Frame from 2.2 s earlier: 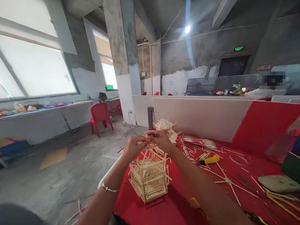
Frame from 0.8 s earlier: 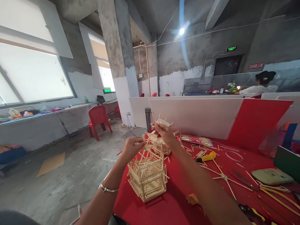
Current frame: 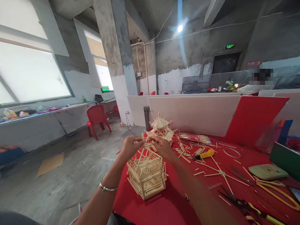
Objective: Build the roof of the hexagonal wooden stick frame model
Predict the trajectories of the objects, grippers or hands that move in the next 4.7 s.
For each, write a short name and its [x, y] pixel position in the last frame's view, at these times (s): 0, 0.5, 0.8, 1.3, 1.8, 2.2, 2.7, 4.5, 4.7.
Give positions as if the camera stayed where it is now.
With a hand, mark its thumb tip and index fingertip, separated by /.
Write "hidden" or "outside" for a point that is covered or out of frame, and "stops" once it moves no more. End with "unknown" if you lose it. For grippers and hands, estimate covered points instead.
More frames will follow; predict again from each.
right hand: [153, 141]/[147, 137] [154, 141]/[148, 134] [154, 140]/[140, 131] [151, 141]/[140, 132] [151, 142]/[140, 132] [151, 142]/[139, 132] [151, 142]/[139, 132] [151, 143]/[140, 131] [151, 142]/[141, 129]

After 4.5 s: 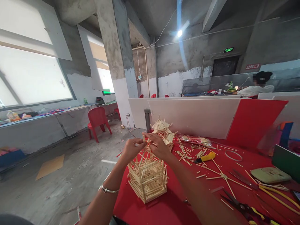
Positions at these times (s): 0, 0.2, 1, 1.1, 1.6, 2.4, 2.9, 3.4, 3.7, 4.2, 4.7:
right hand: [152, 145]/[141, 133] [152, 145]/[142, 132] [159, 139]/[156, 134] [160, 146]/[158, 142] [178, 162]/[171, 161] [178, 155]/[171, 154] [181, 160]/[177, 154] [176, 162]/[175, 155] [180, 163]/[179, 157] [178, 164]/[176, 157] [179, 168]/[177, 161]

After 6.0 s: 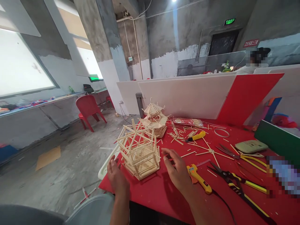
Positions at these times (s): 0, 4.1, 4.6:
right hand: [165, 157]/[161, 151] [157, 171]/[161, 159] [156, 175]/[160, 162]

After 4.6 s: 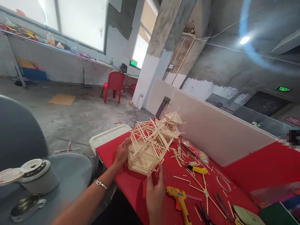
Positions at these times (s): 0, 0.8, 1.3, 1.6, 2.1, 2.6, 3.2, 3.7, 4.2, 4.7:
hexagonal wooden stick frame model: [146, 149] [146, 148] [147, 147] [146, 147] [146, 147] [146, 147] [146, 147] [147, 149] [153, 150] [152, 150]
left hand: [128, 139]/[134, 141] [124, 138]/[132, 139] [124, 138]/[132, 139] [125, 138]/[133, 139] [126, 138]/[133, 140] [127, 137]/[133, 139] [127, 138]/[133, 140] [118, 137]/[122, 136] [164, 121]/[164, 120] [164, 121]/[165, 121]
right hand: [151, 173]/[159, 164] [149, 174]/[159, 166] [151, 171]/[160, 163] [151, 169]/[160, 161] [153, 171]/[161, 162] [153, 171]/[161, 161] [149, 173]/[159, 162] [163, 174]/[170, 161] [175, 120]/[172, 116] [171, 123]/[165, 115]

